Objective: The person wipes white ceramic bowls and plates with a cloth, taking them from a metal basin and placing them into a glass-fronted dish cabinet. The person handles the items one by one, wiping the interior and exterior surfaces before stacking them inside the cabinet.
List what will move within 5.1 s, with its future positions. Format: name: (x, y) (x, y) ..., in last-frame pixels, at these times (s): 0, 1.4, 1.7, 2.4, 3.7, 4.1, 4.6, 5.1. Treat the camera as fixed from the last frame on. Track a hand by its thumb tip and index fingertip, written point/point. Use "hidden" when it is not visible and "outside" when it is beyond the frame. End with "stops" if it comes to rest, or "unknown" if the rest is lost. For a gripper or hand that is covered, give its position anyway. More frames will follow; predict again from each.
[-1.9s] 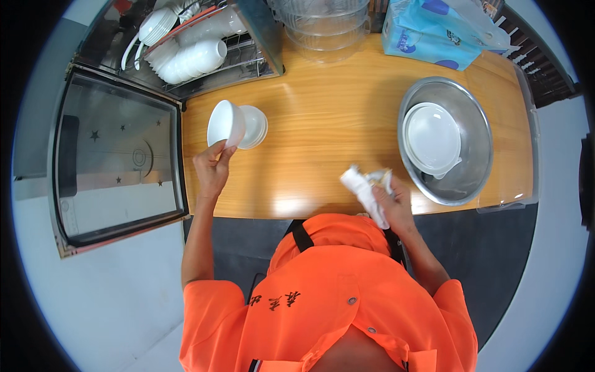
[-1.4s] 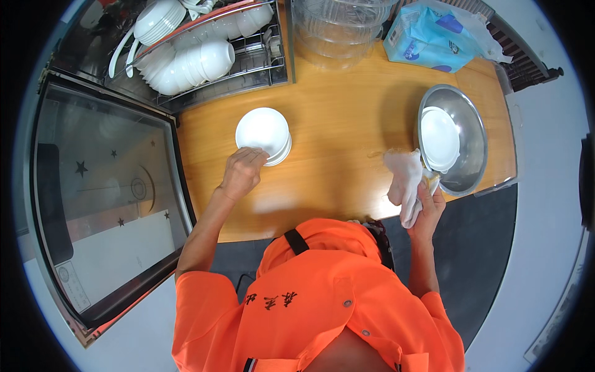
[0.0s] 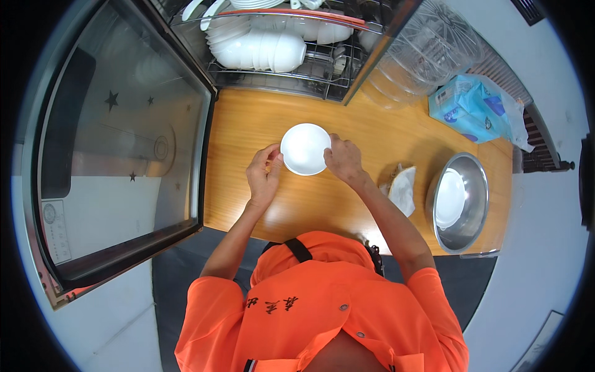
white ceramic bowl: (306, 149) (248, 178) (243, 181) (279, 173) hidden hidden hidden hidden
white ceramic bowl: hidden (311, 149) (315, 141) (321, 159) (243, 198) (255, 195) hidden hidden
white ceramic bowl: hidden hidden (300, 161) hidden (306, 150) (377, 133) (301, 178) (275, 187)
left hand: (280, 155)/(276, 147) (205, 169)/(232, 151) (205, 176)/(229, 158) (247, 156)/(274, 142) (212, 194)/(238, 173) (225, 188)/(250, 170) (257, 165)/(283, 151) (241, 178)/(263, 163)
right hand: (328, 150)/(332, 141) (327, 150)/(334, 142) (330, 145)/(332, 141) (347, 165)/(344, 151) (327, 146)/(331, 141) (372, 151)/(370, 157) (336, 175)/(337, 161) (304, 170)/(308, 152)

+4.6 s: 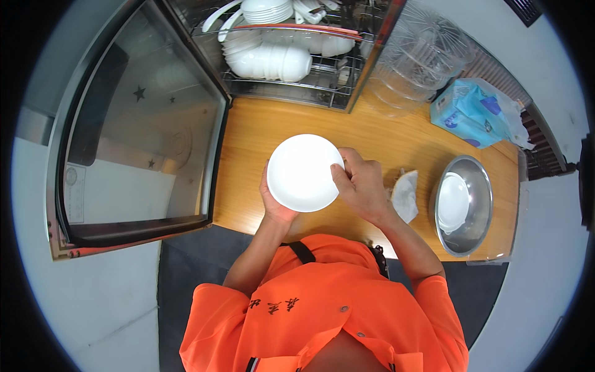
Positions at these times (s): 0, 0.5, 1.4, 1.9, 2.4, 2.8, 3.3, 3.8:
white ceramic bowl: hidden hidden hidden hidden hidden hidden (319, 180) (335, 142)
white ceramic bowl: hidden hidden hidden hidden hidden hidden (321, 175) (332, 136)
white ceramic bowl: (305, 173) (282, 186) (265, 194) (282, 203) (296, 192) (308, 183) (324, 170) (328, 131)
white ceramic bowl: (312, 153) (312, 153) (381, 149) (307, 168) (290, 182) (291, 180) (333, 143) (325, 106)
left hand: (266, 163)/(290, 151) (251, 176)/(272, 163) (241, 187)/(262, 174) (265, 166)/(288, 149) (257, 175)/(276, 159) (256, 171)/(280, 156) (284, 145)/(303, 136) (300, 114)/(332, 116)
right hand: (336, 168)/(337, 156) (308, 166)/(312, 150) (376, 161)/(367, 165) (342, 164)/(342, 144) (319, 174)/(316, 154) (322, 167)/(319, 132) (354, 150)/(343, 120) (342, 98)/(337, 76)

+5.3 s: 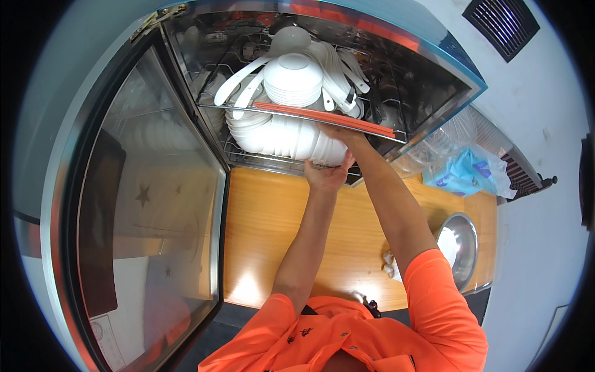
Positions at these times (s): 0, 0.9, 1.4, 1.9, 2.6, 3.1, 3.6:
left hand: (312, 154)/(332, 143) (313, 160)/(329, 164) (322, 165)/(326, 165) (335, 164)/(337, 140) (329, 165)/(332, 134) (327, 166)/(346, 140) (333, 172)/(345, 146)
right hand: (316, 118)/(323, 120) (333, 114)/(335, 117) (336, 119)/(336, 118) (334, 119)/(330, 118) (343, 152)/(343, 134) (335, 160)/(354, 138) (348, 245)/(350, 225)

